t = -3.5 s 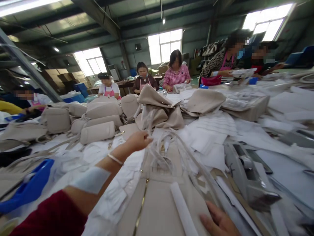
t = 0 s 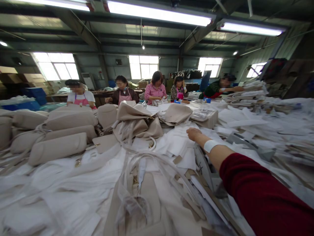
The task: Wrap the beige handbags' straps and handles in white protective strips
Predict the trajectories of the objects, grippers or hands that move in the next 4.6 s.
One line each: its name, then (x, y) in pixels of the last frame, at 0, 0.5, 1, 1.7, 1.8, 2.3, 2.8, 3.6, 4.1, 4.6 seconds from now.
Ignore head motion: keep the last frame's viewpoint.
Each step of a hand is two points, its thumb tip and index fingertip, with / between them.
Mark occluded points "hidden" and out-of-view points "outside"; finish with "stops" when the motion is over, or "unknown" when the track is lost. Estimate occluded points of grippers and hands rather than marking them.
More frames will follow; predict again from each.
beige handbag: (145, 213) (145, 213) outside outside outside outside hidden hidden hidden hidden
white protective sheet: (184, 134) (183, 127) (132, 198) outside outside outside hidden hidden hidden hidden
long beige strap in white wrapping: (164, 164) (164, 164) (164, 164) (164, 164) (164, 164) (164, 164) (164, 164) (164, 164) (135, 171) (135, 179)
right hand: (186, 135)/(187, 132) (185, 129)/(187, 127) (154, 210)/(151, 209) outside outside outside outside outside (124, 217)/(122, 213) outside

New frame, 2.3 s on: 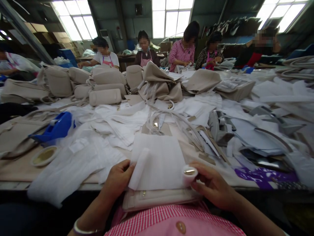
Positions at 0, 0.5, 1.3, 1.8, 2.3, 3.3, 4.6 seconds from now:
beige handbag: (159, 174) (148, 176) stops
white protective sheet: (158, 162) (154, 179) stops
long beige strap in white wrapping: (182, 121) (182, 121) (182, 121) (154, 121) (155, 123) (162, 108) (145, 87)
left hand: (137, 164)/(133, 172) (132, 172)/(132, 176) (129, 147)/(129, 147) (149, 114)/(151, 116) unknown
right hand: (192, 181)/(186, 172) (182, 164)/(184, 164) (182, 156)/(186, 159) (151, 133)/(149, 132) (155, 140)/(152, 141) (165, 127)/(164, 126) (149, 116)/(147, 121)

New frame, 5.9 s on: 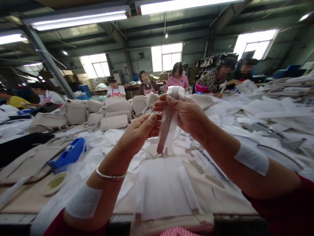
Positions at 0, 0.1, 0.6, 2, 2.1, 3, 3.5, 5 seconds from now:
long beige strap in white wrapping: (169, 118) (165, 121) (158, 137) (104, 97) (124, 96) (162, 147) (170, 154) (165, 157)
left hand: (159, 118)/(164, 118) (164, 118)/(168, 122) (163, 130)/(162, 136) unknown
right hand: (165, 96)/(159, 99) (161, 97)/(154, 103) (162, 112)/(163, 126) (164, 154)/(168, 156) (168, 155)/(170, 155) (167, 165)/(168, 168) (170, 172)/(172, 177) (172, 173)/(179, 181)

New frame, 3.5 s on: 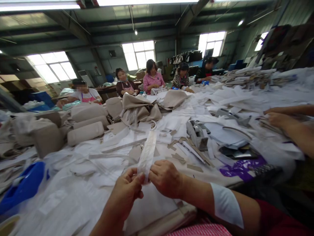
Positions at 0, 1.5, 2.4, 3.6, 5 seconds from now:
long beige strap in white wrapping: (147, 157) (141, 162) (143, 170) (148, 175) (147, 166)
left hand: (146, 173)/(145, 173) (149, 192)/(155, 192) (151, 196)/(155, 198) (153, 191)/(153, 195) (148, 160)/(145, 167)
right hand: (149, 176)/(152, 180) (149, 178)/(159, 183) (149, 188)/(154, 191) (154, 187)/(160, 192) (151, 172)/(154, 176)

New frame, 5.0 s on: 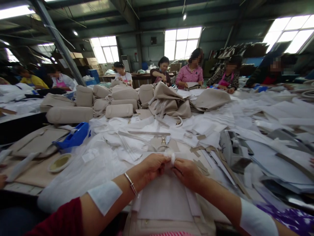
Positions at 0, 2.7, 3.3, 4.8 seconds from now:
beige handbag: (167, 200) (166, 212) (159, 197) (160, 177)
long beige strap in white wrapping: (171, 161) (173, 182) (176, 185) (175, 182)
brown cardboard strip: hidden hidden (222, 167) (229, 164)
right hand: (173, 169)/(175, 173) (177, 193)/(181, 199) (175, 188)/(178, 198) (239, 181)/(240, 182)

